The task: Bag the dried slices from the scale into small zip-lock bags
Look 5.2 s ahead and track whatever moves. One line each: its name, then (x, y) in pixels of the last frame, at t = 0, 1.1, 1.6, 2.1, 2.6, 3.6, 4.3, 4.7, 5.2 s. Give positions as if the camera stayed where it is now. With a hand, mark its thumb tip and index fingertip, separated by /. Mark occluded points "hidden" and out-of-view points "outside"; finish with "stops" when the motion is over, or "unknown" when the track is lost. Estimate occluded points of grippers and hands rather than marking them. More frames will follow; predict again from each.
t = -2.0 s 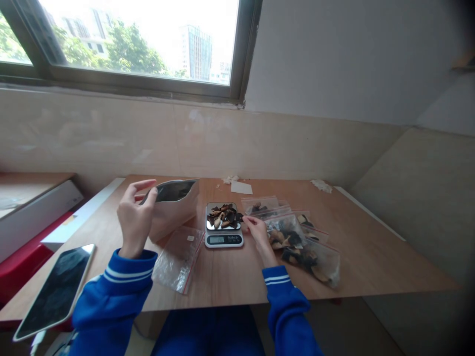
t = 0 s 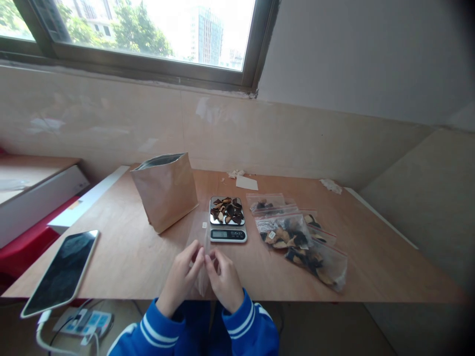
small clear zip-lock bag: (199, 255) (197, 228) (201, 229) (208, 243) (201, 230) (200, 231) (203, 242) (199, 237) (200, 236)
bunch of dark dried slices: (226, 210) (226, 210) (226, 210) (226, 210) (226, 210) (228, 208) (206, 217) (197, 236) (198, 238)
left hand: (204, 251)/(202, 259) (187, 219)/(187, 235) (192, 219)/(191, 235) (200, 223)/(204, 232) (190, 225)/(195, 227) (189, 226)/(192, 223) (192, 228)/(193, 221) (189, 229)/(192, 234) (188, 230)/(191, 238)
right hand: (204, 258)/(202, 265) (235, 214)/(232, 207) (240, 206)/(234, 207) (209, 215)/(205, 214) (226, 200)/(219, 198) (231, 199)/(229, 197) (193, 224)/(194, 214) (213, 200)/(221, 192) (220, 208)/(222, 203)

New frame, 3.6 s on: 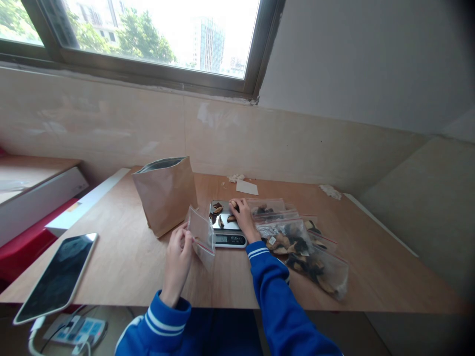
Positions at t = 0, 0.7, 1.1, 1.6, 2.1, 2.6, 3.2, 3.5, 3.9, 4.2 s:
small clear zip-lock bag: (201, 236) (204, 247) (200, 242) (201, 242) (201, 240) (202, 246) (199, 240) (201, 237) (194, 238) (196, 242)
bunch of dark dried slices: (229, 213) (206, 222) (197, 242) (198, 243) (199, 242) (199, 241) (196, 238) (196, 239) (193, 244) (197, 248)
left hand: (189, 230)/(193, 228) (193, 232)/(194, 226) (190, 234)/(193, 239) (189, 234)/(192, 243) (191, 233)/(194, 237) (192, 233)/(195, 233) (189, 235)/(190, 223) (187, 236)/(188, 223) (180, 236)/(185, 233) (184, 237)/(188, 237)
right hand: (232, 203)/(230, 202) (194, 228)/(195, 218) (214, 204)/(221, 197) (221, 213)/(223, 208) (223, 208)/(225, 209) (196, 221)/(199, 226) (207, 201)/(198, 214) (214, 211)/(210, 205) (214, 207)/(210, 205) (193, 225)/(192, 208)

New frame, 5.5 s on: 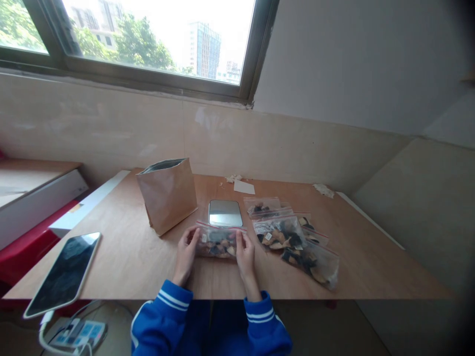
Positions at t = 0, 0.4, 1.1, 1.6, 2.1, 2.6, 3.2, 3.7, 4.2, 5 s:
small clear zip-lock bag: (218, 243) (217, 246) (217, 250) stops
bunch of dark dried slices: (218, 247) (218, 251) (218, 255) (220, 255) (219, 255) (219, 256) stops
left hand: (200, 230)/(201, 229) (197, 233)/(197, 230) (198, 233)/(198, 233) (198, 234)/(199, 234) (200, 235)/(201, 235) (199, 234)/(201, 235) (204, 237)/(205, 236) (205, 238)/(206, 236) (205, 237)/(206, 236) (207, 240)/(208, 239)
right hand: (239, 231)/(231, 233) (241, 233)/(237, 233) (245, 234)/(239, 235) (246, 234)/(239, 236) (241, 235)/(239, 236) (241, 236)/(240, 237) (235, 237)/(232, 236) (236, 236)/(234, 238) (236, 236)/(234, 238) (229, 239)/(228, 238)

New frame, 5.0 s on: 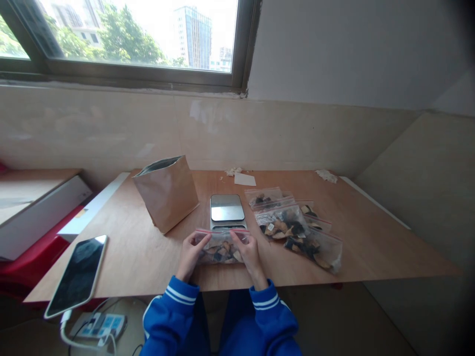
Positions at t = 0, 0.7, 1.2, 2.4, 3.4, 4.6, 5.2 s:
brown kraft paper pouch: (168, 193) (168, 193) (168, 193) (168, 193) (168, 193) (172, 189) (182, 188)
small clear zip-lock bag: (220, 247) (220, 247) (220, 244) (214, 242) (225, 242) (281, 239) (279, 238)
bunch of dark dried slices: (220, 252) (220, 253) (221, 249) (215, 245) (226, 248) (275, 242) (272, 241)
left hand: (210, 235)/(210, 234) (213, 235)/(213, 234) (209, 233)/(209, 232) (199, 229)/(205, 231) (195, 229)/(205, 233) (176, 217)/(159, 205) (176, 215)/(169, 203)
right hand: (231, 232)/(230, 231) (227, 234)/(227, 236) (236, 228)/(237, 221) (216, 229)/(218, 233) (243, 224)/(242, 228) (279, 223)/(274, 216) (280, 224)/(276, 219)

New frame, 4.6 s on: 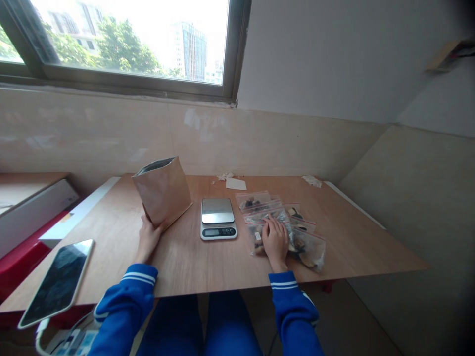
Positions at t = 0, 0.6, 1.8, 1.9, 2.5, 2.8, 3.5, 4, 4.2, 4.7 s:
brown kraft paper pouch: (163, 192) (173, 192) stops
small clear zip-lock bag: (269, 240) (267, 239) (268, 240) (268, 240) (268, 239) (268, 240) (190, 226) (176, 244) stops
bunch of dark dried slices: (263, 243) (261, 243) (262, 244) (263, 244) (262, 243) (263, 244) (190, 229) hidden hidden hidden
left hand: (167, 220)/(150, 209) (167, 218)/(161, 207) (161, 225)/(145, 215) (161, 226)/(144, 216) (157, 232)/(151, 233) (157, 233)/(153, 233) (203, 249)/(208, 249) (178, 242)/(191, 240) (180, 242)/(191, 242) (185, 243)/(192, 241)
right hand: (267, 225)/(263, 219) (268, 226)/(265, 221) (270, 227)/(265, 223) (270, 228)/(265, 223) (268, 227)/(264, 223) (264, 226)/(262, 223) (196, 218)/(197, 221) (181, 245)/(178, 243) (183, 246)/(179, 243) (186, 241)/(184, 246)

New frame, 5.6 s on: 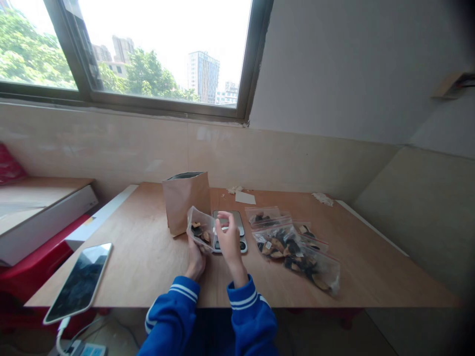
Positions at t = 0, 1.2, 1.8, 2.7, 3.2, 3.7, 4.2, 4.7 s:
bunch of dark dried slices: (201, 232) (197, 240) (202, 230) (213, 211) (205, 167) (184, 174) (186, 170) (185, 177)
single dark dried slice: hidden hidden hidden hidden hidden hidden (179, 185) (181, 275)
right hand: (218, 219)/(218, 216) (194, 246)/(193, 235) (198, 229)/(191, 230) (207, 211)/(205, 210) (199, 163)/(198, 163) (185, 176)/(179, 178) (186, 171)/(180, 174) (182, 176)/(178, 179)

